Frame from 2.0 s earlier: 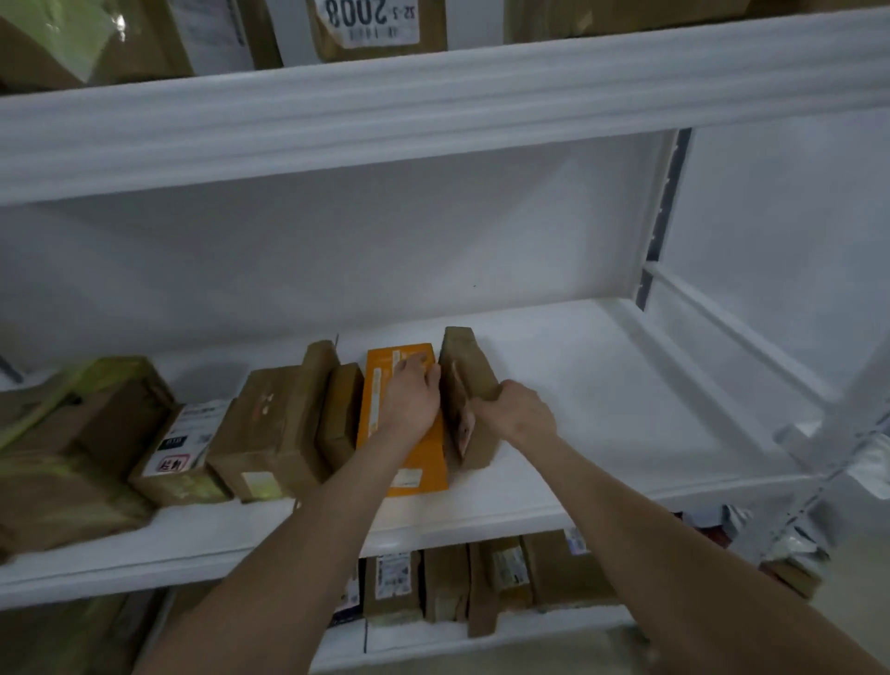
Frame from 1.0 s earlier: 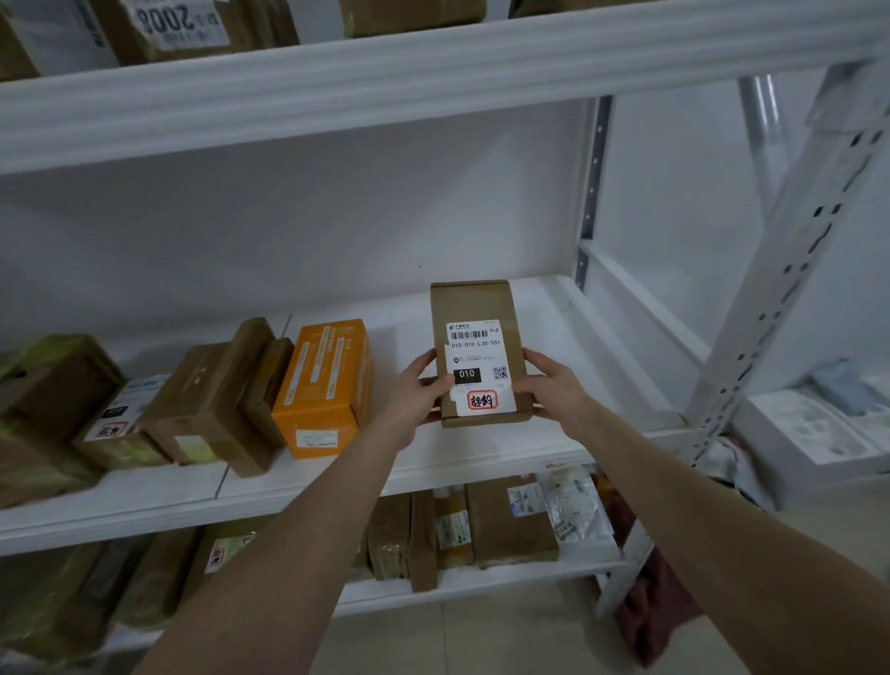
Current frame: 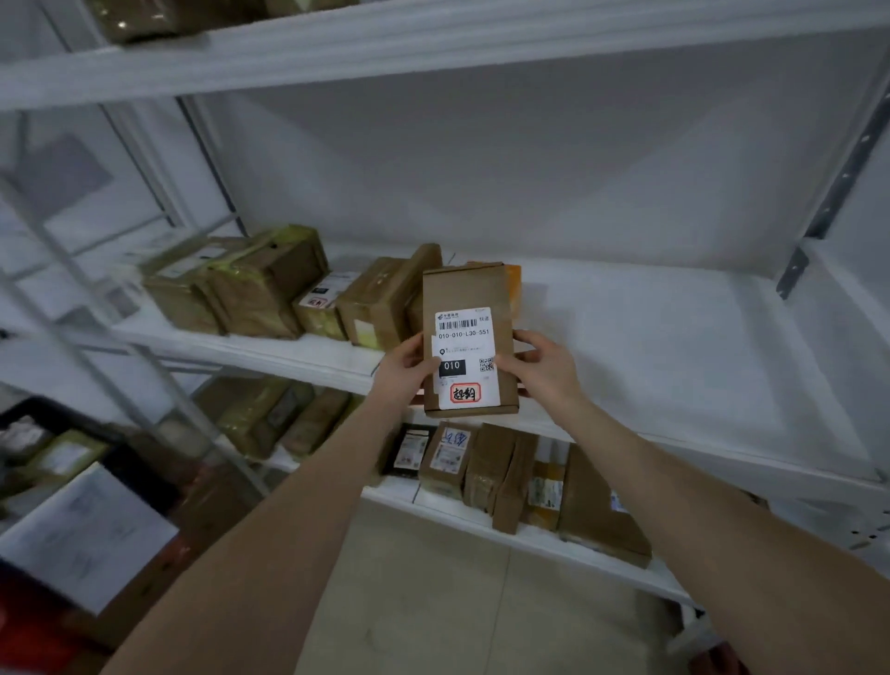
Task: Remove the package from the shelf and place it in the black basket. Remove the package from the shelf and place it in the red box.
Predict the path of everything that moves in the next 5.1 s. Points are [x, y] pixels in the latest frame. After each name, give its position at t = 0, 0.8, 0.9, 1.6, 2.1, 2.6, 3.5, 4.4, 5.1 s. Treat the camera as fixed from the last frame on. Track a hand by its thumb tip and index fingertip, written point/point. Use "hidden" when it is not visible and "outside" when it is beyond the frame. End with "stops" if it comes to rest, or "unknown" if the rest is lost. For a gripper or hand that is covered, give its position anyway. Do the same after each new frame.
flat brown box with black 010 label and red stamp: [469, 340] [96, 435] [61, 447] outside outside [6, 505] outside hidden hidden
left hand: [439, 360]/[427, 332] [89, 461]/[84, 447] [53, 476]/[51, 462] outside outside outside [9, 450]/outside [145, 368]/[161, 342] [343, 408]/[362, 366]
right hand: [492, 355]/[510, 332] [150, 449]/[179, 414] [118, 459]/[145, 424] outside/[3, 419] outside [35, 495]/[45, 500] [13, 437]/[37, 427] [152, 365]/[187, 353] [359, 415]/[404, 402]

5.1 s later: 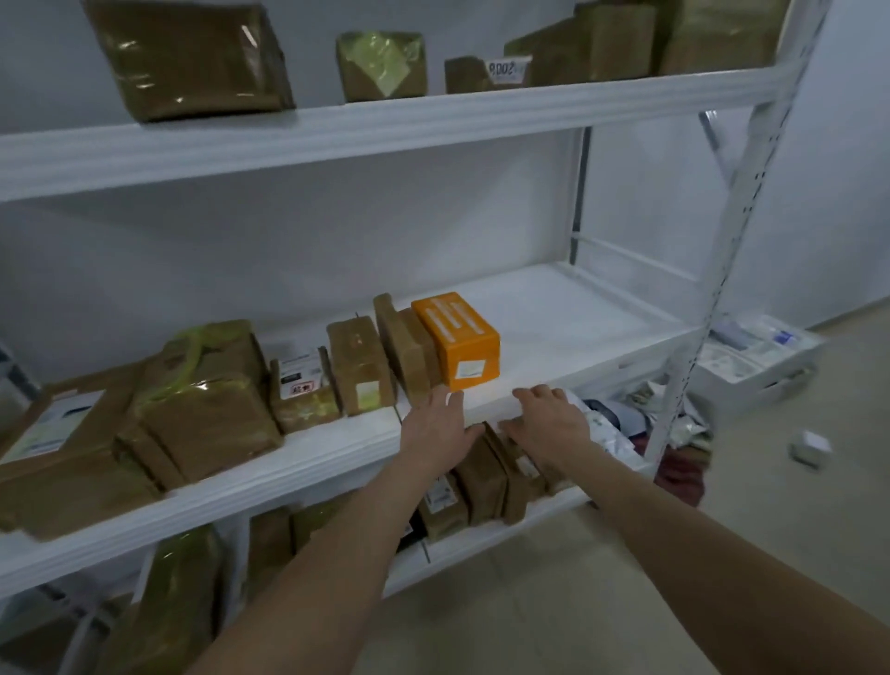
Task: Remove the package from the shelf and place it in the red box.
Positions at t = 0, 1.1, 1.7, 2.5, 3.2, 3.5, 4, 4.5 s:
orange box: [456, 338] [519, 323] [505, 287] [524, 275] [529, 307] [529, 320] [541, 340] [542, 337]
left hand: [481, 420]/[459, 387] [514, 315]/[485, 324] [519, 332]/[500, 308] [489, 265]/[481, 276] [514, 286]/[501, 289] [526, 315]/[509, 306] [565, 340]/[530, 308] [514, 317]/[484, 322]
right hand: [500, 416]/[516, 391] [546, 317]/[551, 311] [553, 308]/[550, 287] [563, 267]/[547, 283] [555, 283]/[544, 289] [549, 304]/[546, 285] [565, 297]/[554, 296] [551, 310]/[562, 304]

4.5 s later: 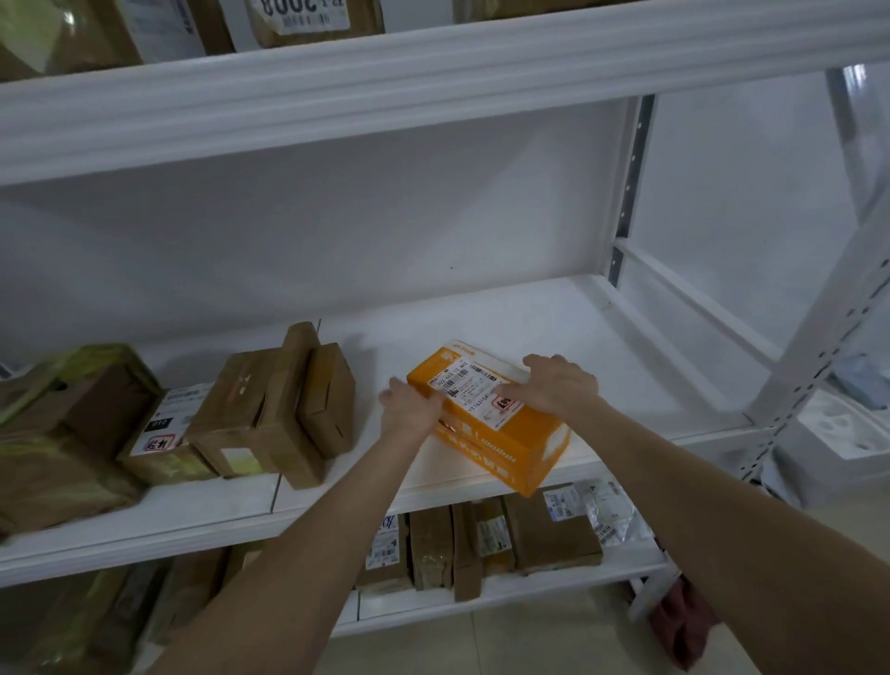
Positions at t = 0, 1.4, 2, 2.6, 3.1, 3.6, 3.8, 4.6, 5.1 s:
orange box: [489, 415] [412, 388] [91, 485] outside outside outside outside outside outside
left hand: [441, 388]/[407, 384] [394, 430]/[371, 366] [21, 592]/outside outside outside outside outside outside outside
right hand: [496, 387]/[528, 372] [452, 412]/[449, 363] [110, 525]/[150, 438] outside outside outside outside outside outside

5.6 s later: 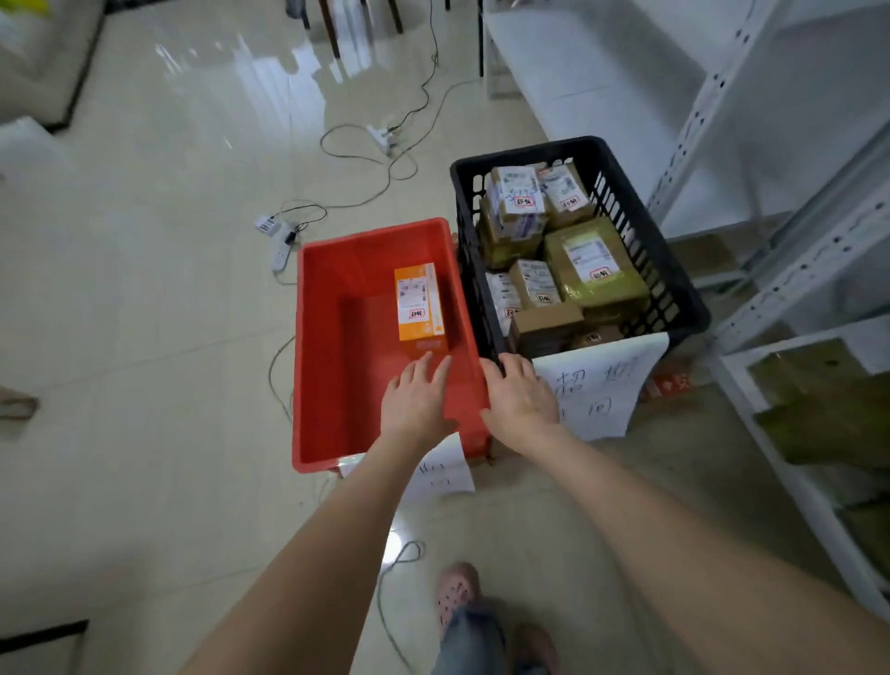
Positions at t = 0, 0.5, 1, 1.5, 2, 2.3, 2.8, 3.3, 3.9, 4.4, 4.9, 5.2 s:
left hand: [459, 419]/[445, 349] [497, 550]/[504, 456] outside unknown
right hand: [487, 403]/[485, 351] [562, 541]/[578, 471] outside unknown

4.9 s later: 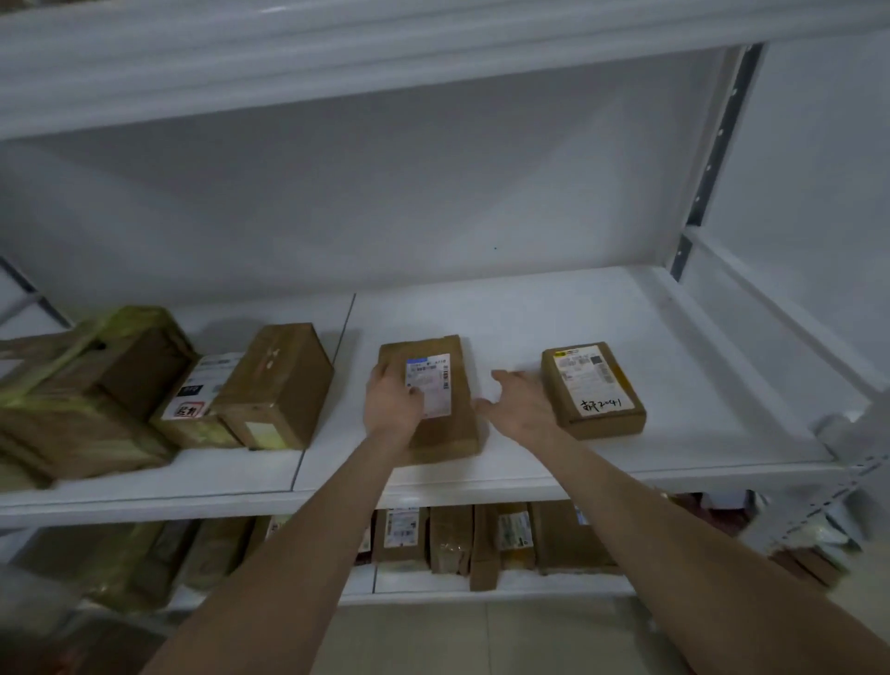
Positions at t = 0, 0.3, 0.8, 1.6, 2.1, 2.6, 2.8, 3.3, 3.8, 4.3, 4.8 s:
flat brown box with blue-topped white label: [430, 397] [425, 394] [469, 361] [518, 395] [518, 395] [518, 395] [518, 395] [518, 395] [518, 395] [518, 395] hidden
brown box with red stamp and pale end sticker: [275, 384] [275, 384] [275, 384] [275, 384] [309, 377] [351, 389] [351, 390] [364, 379] [291, 414] [224, 487] outside
left hand: [411, 388]/[396, 365] [406, 439]/[392, 410] [434, 416]/[412, 371] [329, 386]/[315, 361] [234, 371]/[244, 353] [288, 385]/[261, 383] [287, 393]/[280, 392] [310, 408]/[308, 388] [230, 458]/[228, 431] [112, 574]/[122, 544] outside
right hand: [472, 397]/[494, 368] [446, 431]/[457, 388] [485, 417]/[498, 369] [389, 405]/[405, 363] [283, 371]/[297, 373] [344, 394]/[367, 398] [341, 395]/[387, 386] [352, 428]/[378, 391] [272, 461]/[311, 424] [196, 532]/[242, 506] outside

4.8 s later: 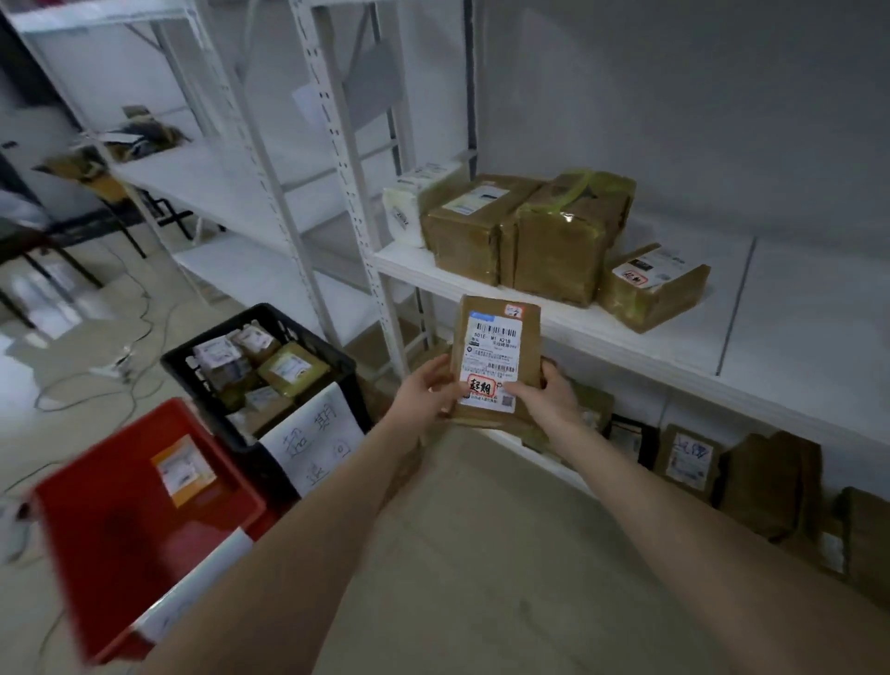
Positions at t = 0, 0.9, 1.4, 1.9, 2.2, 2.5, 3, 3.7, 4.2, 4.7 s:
brown box with red stamp and pale end sticker: [496, 360] [143, 452] [109, 484] [123, 501] [137, 505] [133, 503] [129, 507] [129, 507] hidden hidden
left hand: [471, 388]/[453, 360] [133, 484]/[97, 454] [101, 500]/[79, 479] [104, 506]/[102, 502] [119, 512]/[118, 505] [130, 510]/[117, 506] [144, 460]/[139, 428] [366, 383]/[373, 334] [586, 372]/[607, 312] [651, 267]/[654, 240]
right hand: [502, 383]/[523, 364] [159, 464]/[165, 417] [126, 484]/[123, 454] [122, 505]/[134, 489] [141, 502]/[143, 493] [146, 497]/[144, 484] [153, 440]/[152, 420] [385, 381]/[402, 340] [615, 373]/[655, 330] [640, 311]/[655, 275]

